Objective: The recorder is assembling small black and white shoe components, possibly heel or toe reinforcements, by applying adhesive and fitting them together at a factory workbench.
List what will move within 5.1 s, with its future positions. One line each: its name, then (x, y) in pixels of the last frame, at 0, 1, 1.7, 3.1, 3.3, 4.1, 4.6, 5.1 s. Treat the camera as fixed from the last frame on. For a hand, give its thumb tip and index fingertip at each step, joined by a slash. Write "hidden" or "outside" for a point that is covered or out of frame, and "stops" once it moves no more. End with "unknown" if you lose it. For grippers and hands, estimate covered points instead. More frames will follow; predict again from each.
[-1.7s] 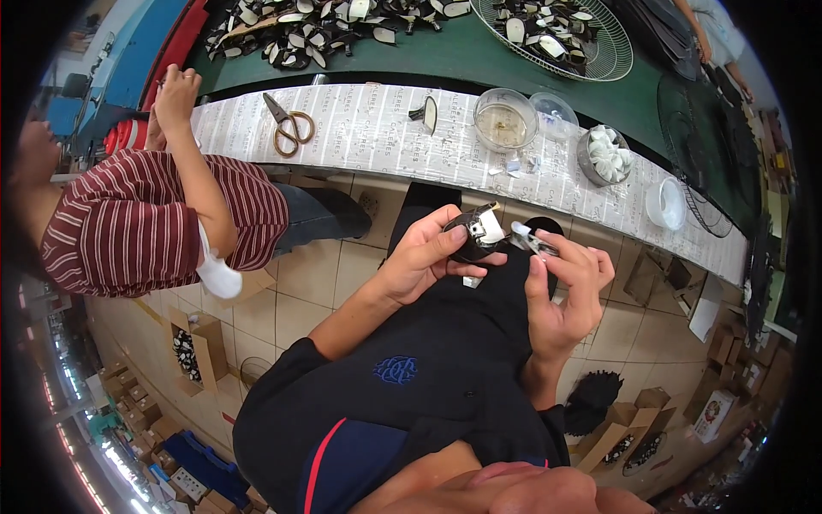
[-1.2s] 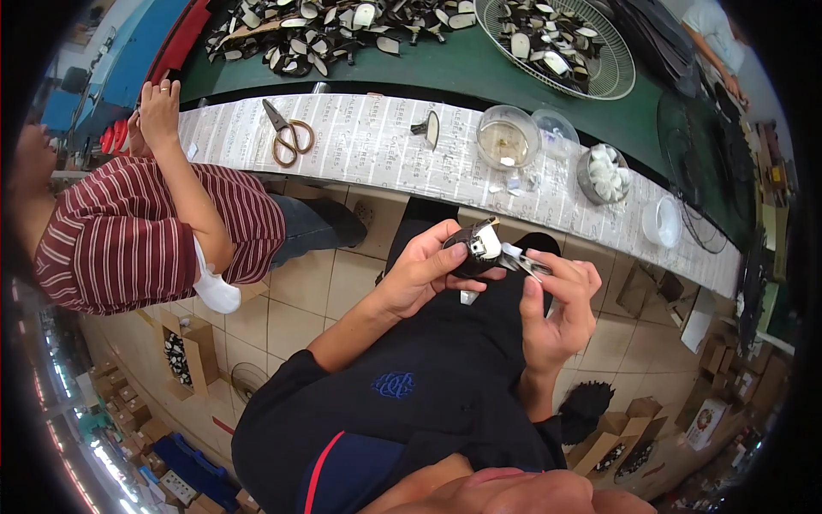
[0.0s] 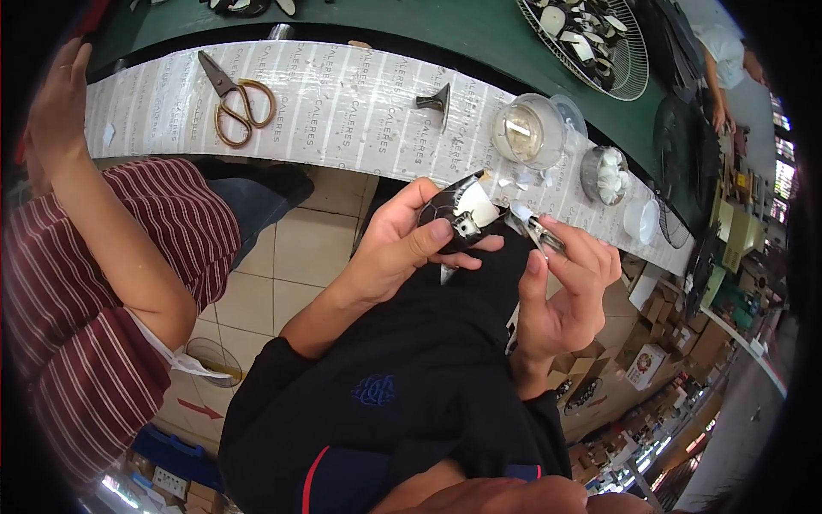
black and white shoe heel: (460, 213) (531, 279) (560, 303) (548, 350) (545, 356) (551, 381) (575, 314) hidden
metal clip with cotton pad: (536, 227) (577, 297) (609, 317) (618, 393) (584, 404) (537, 415) (592, 349) (578, 267)
left hand: (447, 219)/(456, 211) (525, 276)/(522, 275) (557, 300)/(554, 296) (532, 359)/(558, 325) (534, 359)/(555, 337) (536, 382)/(556, 369) (565, 325)/(580, 308) (493, 55)/(497, 26)
right hand: (527, 249)/(548, 251) (571, 310)/(589, 315) (601, 327)/(616, 333) (625, 416)/(628, 398) (584, 424)/(589, 413) (539, 429)/(541, 434) (600, 362)/(598, 355) (588, 280)/(584, 274)

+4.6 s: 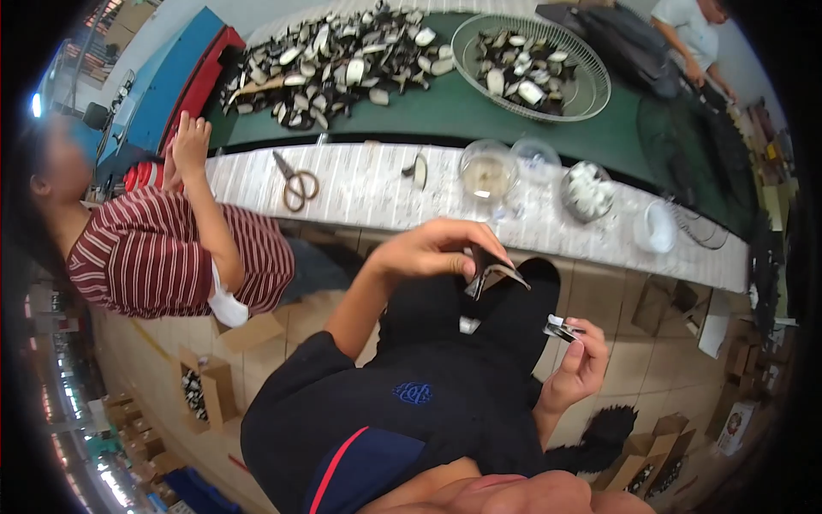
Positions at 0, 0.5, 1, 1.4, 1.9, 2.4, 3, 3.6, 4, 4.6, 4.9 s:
metal clip with cotton pad: (560, 330) (559, 272) (503, 178) (519, 219) (527, 272) (512, 266) (499, 269) (501, 280) (490, 268) (527, 263) (507, 271)
black and white shoe heel: (416, 171) (416, 171) (422, 177) (416, 206) (416, 201) (462, 245) (480, 261) (477, 264) (471, 261) (480, 261) (480, 267)
left hand: (477, 277)/(497, 264) (428, 121)/(425, 101) (418, 186)/(410, 181) (429, 213)/(409, 183) (411, 208)/(409, 200) (450, 254)/(455, 231) (471, 274)/(477, 254) (465, 274)/(472, 256) (465, 273)/(470, 256) (469, 283)/(473, 268) (475, 287)/(474, 275)
right hand: (575, 345)/(573, 339) (574, 282)/(569, 278) (518, 179)/(520, 176) (534, 220)/(530, 221) (546, 279)/(540, 276) (525, 277)/(533, 267) (501, 288)/(511, 273) (506, 296)/(519, 283) (494, 285)/(503, 273) (530, 283)/(541, 279) (510, 287)/(524, 284)

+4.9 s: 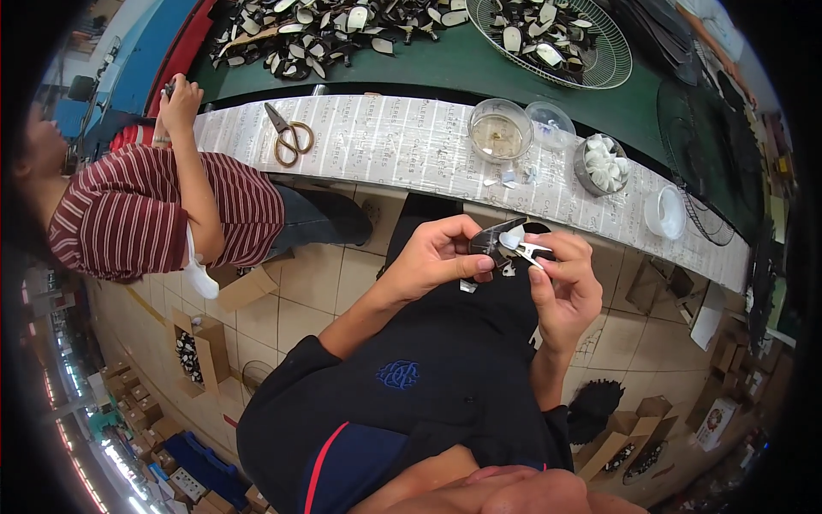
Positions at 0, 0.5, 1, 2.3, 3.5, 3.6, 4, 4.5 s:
metal clip with cotton pad: (525, 249) (531, 236) (521, 253) (560, 259) (546, 256) (561, 256) (540, 263) (559, 260)
right hand: (527, 267)/(542, 266) (531, 256)/(545, 254) (522, 269)/(539, 267) (562, 275)/(576, 274) (542, 273)/(558, 270) (558, 274)/(570, 270) (537, 278)/(554, 276) (554, 274)/(572, 274)

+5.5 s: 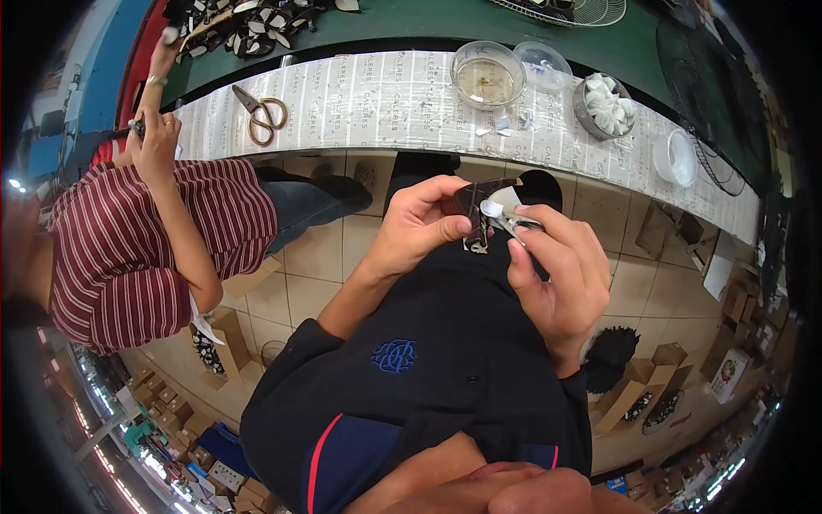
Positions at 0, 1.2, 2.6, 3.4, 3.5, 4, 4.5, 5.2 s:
metal clip with cotton pad: (507, 221) (566, 128) (577, 144) (573, 141) (567, 138) (500, 71) (493, 74) (494, 78)
black and white shoe heel: (487, 209) (435, 169) hidden hidden hidden hidden hidden hidden
left hand: (471, 227)/(479, 197) (423, 158)/(454, 155) outside outside outside outside stops
right hand: (514, 239)/(529, 228) (582, 130)/(575, 128) (589, 140)/(584, 141) (586, 135)/(580, 140) (583, 136)/(576, 140) (508, 73)/(510, 69) (500, 78)/(503, 73) (500, 83)/(504, 79)

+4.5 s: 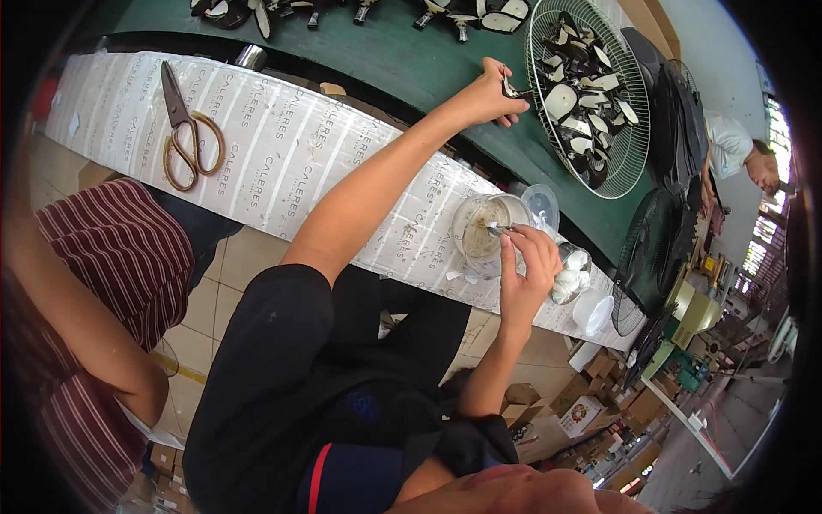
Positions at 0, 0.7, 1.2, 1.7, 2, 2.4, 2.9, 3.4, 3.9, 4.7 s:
metal clip with cotton pad: (501, 230) (498, 230) (539, 259) (540, 267) (546, 295) (565, 334) (527, 278) (519, 278) (546, 338) (528, 512)
black and white shoe heel: (511, 90) (512, 89) (513, 89) (519, 94) (529, 91) (478, 88) (356, 233) (371, 258) (449, 281) (514, 482)
left hand: (528, 106)/(504, 78) (528, 108)/(504, 78) (532, 114)/(521, 98) (530, 121)/(523, 114) (537, 116)/(524, 114) (490, 111)/(485, 97) (364, 254)/(364, 236) (373, 281)/(371, 256) (437, 304)/(449, 260) (489, 505)/(522, 464)
right hand: (506, 241)/(512, 237) (502, 242)/(507, 238) (555, 268)/(555, 268) (556, 278)/(557, 275) (552, 306)/(558, 304) (573, 347)/(575, 342) (533, 283)/(538, 279) (527, 284)/(532, 282) (555, 349)/(551, 342) (520, 511)/outside

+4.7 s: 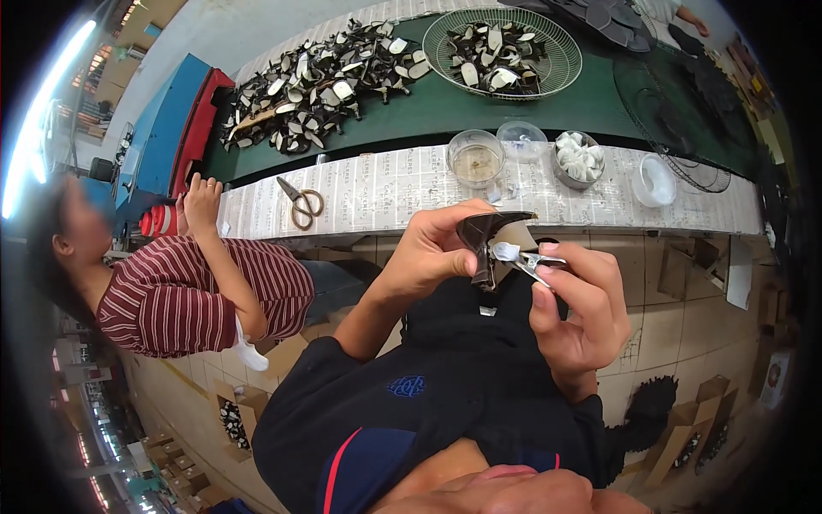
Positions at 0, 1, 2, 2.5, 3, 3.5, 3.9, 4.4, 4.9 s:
metal clip with cotton pad: (527, 261) (515, 288) (509, 235) (543, 225) (517, 231) (525, 227) (536, 242) (505, 248) (541, 242)
left hand: (474, 272)/(500, 226) (470, 256)/(492, 217) (478, 261)/(492, 237) (472, 257)/(487, 237) (472, 257)/(485, 246) (477, 262)/(487, 250) (465, 247)/(483, 244) (467, 245)/(481, 241) (467, 240)/(480, 240)
right hand: (532, 280)/(548, 267) (528, 298)/(544, 282) (515, 257)/(525, 250) (541, 247)/(554, 245) (522, 253)/(533, 243) (528, 249)/(539, 242) (543, 261)/(557, 254) (513, 269)/(523, 260) (544, 257)/(556, 253)

